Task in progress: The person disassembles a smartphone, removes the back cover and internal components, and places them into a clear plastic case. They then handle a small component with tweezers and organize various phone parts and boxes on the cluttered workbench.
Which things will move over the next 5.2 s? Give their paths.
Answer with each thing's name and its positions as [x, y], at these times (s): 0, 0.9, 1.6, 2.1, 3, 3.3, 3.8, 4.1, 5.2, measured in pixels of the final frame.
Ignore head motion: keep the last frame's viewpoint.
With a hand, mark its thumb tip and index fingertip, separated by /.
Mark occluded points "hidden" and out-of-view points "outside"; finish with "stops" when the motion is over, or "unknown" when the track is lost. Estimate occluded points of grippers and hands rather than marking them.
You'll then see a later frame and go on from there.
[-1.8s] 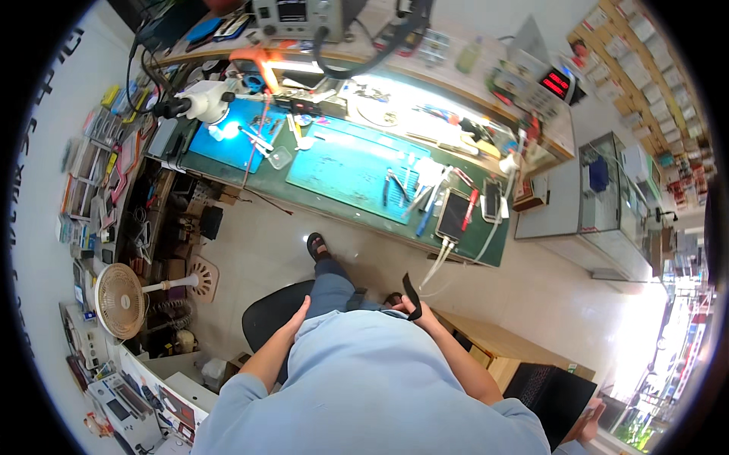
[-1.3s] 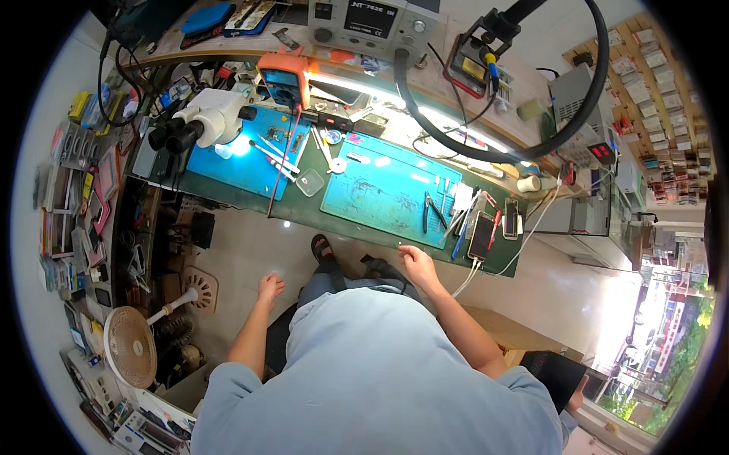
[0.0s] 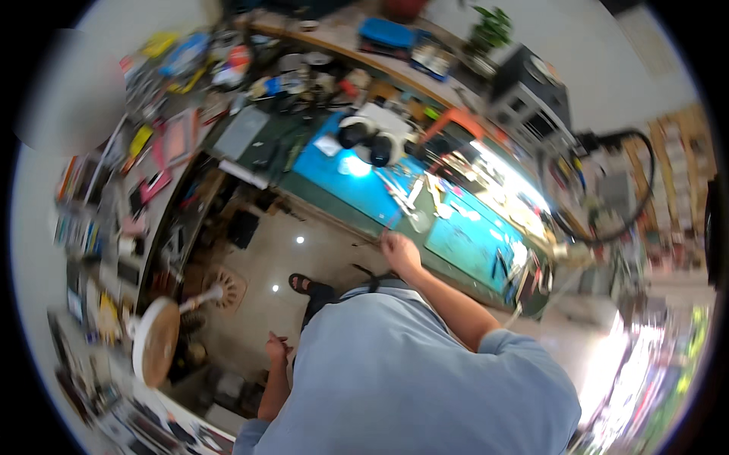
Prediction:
thin gray metal plate: hidden hidden hidden [437, 228] [417, 250] [414, 259] [423, 268] [454, 278] [478, 295]
left hand: [272, 329]/[285, 338] [288, 294]/[281, 287] [287, 274]/[280, 264] [430, 226]/[431, 223] [386, 254]/[387, 250] [387, 272]/[393, 255] [419, 273]/[418, 276] [450, 281]/[447, 287] [475, 296]/[468, 307]
right hand: [389, 243]/[388, 238] [458, 224]/[459, 224] [471, 185]/[473, 177] [444, 233]/[438, 230] [422, 258]/[422, 251] [413, 261]/[410, 260] [432, 274]/[428, 275] [459, 287]/[460, 279] [484, 301]/[479, 300]

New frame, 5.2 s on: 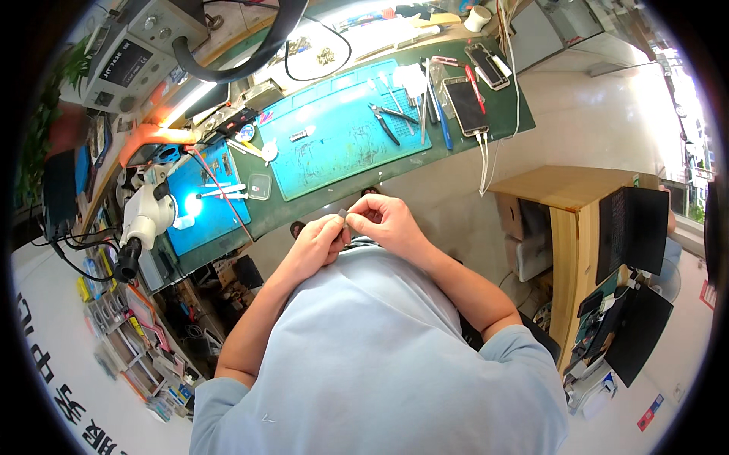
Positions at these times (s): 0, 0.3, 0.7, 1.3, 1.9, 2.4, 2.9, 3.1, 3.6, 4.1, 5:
thin gray metal plate: [343, 215] [338, 212] [325, 214] [328, 213] [344, 205] [337, 206] [294, 209] [294, 206] [310, 187] [320, 169] [304, 169]
left hand: [339, 220]/[344, 239] [336, 218]/[343, 229] [338, 216]/[340, 225] [338, 221]/[351, 213] [346, 217]/[349, 211] [340, 212]/[335, 208] [293, 208]/[292, 208] [292, 204]/[293, 205] [305, 183]/[311, 184] [315, 166]/[322, 166] [298, 166]/[306, 165]
right hand: [353, 217]/[351, 218] [351, 214]/[347, 213] [359, 200]/[354, 204] [356, 205]/[349, 202] [357, 206]/[354, 201] [346, 205]/[344, 201] [301, 214]/[299, 203] [300, 213]/[299, 202] [315, 192]/[315, 182] [327, 174]/[325, 163] [310, 177]/[309, 164]

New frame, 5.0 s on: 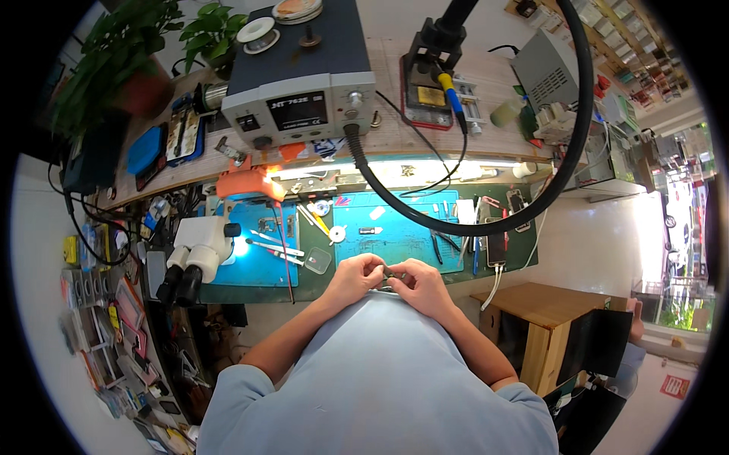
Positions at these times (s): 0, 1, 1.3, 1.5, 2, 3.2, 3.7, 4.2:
thin gray metal plate: [386, 273] [388, 264] [386, 263] [384, 269] [361, 236] hidden hidden hidden
left hand: [381, 268]/[384, 268] [379, 263]/[387, 256] [378, 261]/[386, 259] [376, 263]/[382, 264] [344, 278]/[348, 278] [271, 349]/[274, 349] [275, 341]/[287, 317] [286, 372]/[274, 363]
right hand: [393, 282]/[393, 272] [396, 274]/[397, 264] [394, 273]/[395, 263] [390, 276]/[391, 267] [365, 245]/[365, 242] [367, 249]/[360, 252] [279, 365]/[260, 356] [298, 338]/[301, 328]

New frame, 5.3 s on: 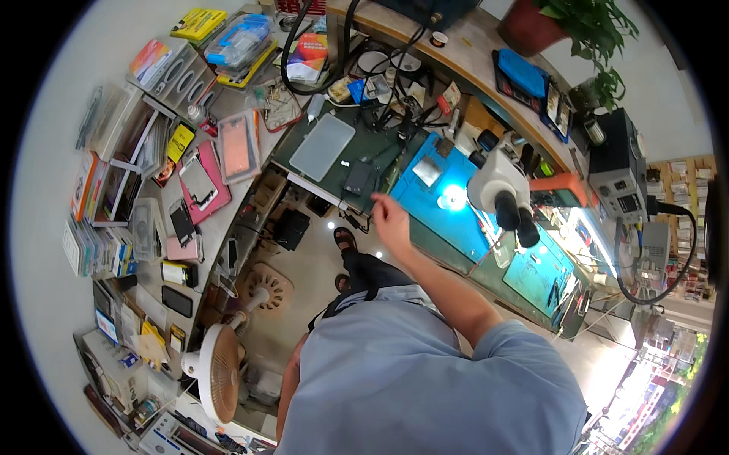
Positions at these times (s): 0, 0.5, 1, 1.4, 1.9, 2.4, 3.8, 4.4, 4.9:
round white tin dish: [372, 61] [372, 61] [372, 61] [372, 61] [372, 61] [372, 61] [426, 66] [404, 54] [401, 57]
left hand: [316, 331]/[316, 333] [318, 332]/[304, 329] [318, 339]/[304, 334] [318, 337]/[302, 329] [318, 345]/[301, 337] [318, 343]/[301, 336] [324, 337]/[307, 338] [331, 332]/[311, 334] [330, 335]/[310, 336]
right hand: [379, 204]/[377, 198] [395, 79]/[397, 70] [396, 85]/[391, 73] [390, 84]/[389, 72] [403, 73]/[409, 71] [413, 74]/[416, 62] [413, 67]/[436, 65] [391, 65]/[408, 59] [400, 70]/[403, 60]

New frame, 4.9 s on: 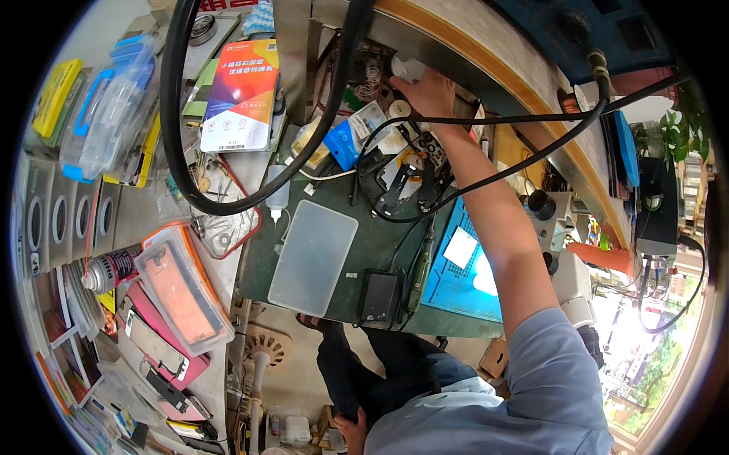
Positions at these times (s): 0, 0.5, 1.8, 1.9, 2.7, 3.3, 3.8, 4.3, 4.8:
small coil of white wire: [369, 85] hidden [376, 70] [376, 71] [366, 99] [368, 95] [370, 92] [370, 92] hidden
dark circuit board piece: hidden hidden hidden hidden [351, 71] [351, 71] [357, 71] [364, 72] [370, 73]
left hand: [361, 410]/[340, 413] [363, 413]/[340, 414] [358, 410]/[338, 414] [358, 410]/[338, 415] [356, 410]/[335, 415] [352, 413]/[331, 415] [356, 404]/[338, 396] [354, 307]/[338, 281] [348, 301]/[332, 275]
right hand: [400, 84]/[401, 65] [374, 93]/[376, 91] [374, 79]/[376, 66] [374, 79]/[375, 66] [367, 96]/[358, 91] [351, 80]/[349, 66] [394, 61]/[399, 60] [400, 86]/[401, 85] [373, 101]/[372, 90]

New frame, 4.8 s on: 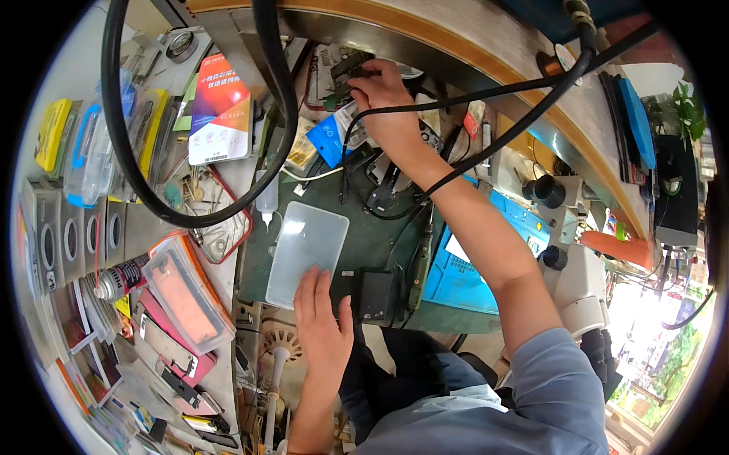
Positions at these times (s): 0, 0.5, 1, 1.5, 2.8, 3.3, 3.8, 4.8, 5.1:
small silver square shield: [300, 189] [300, 189] [300, 189] [300, 189] [307, 295] stops
left hand: [344, 300]/[326, 274] [344, 298]/[329, 276] [346, 298]/[328, 277] [347, 299]/[330, 275] [321, 307]/[305, 290] [316, 302]/[306, 289] [300, 296]/[306, 298] stops
right hand: [358, 93]/[355, 83] [361, 81]/[360, 72] [428, 202]/[423, 209] [309, 192]/[315, 179] [331, 300]/[320, 293] [327, 295]/[317, 289] [318, 290]/[310, 285] [317, 289]/[323, 303] [318, 287]/[323, 300]

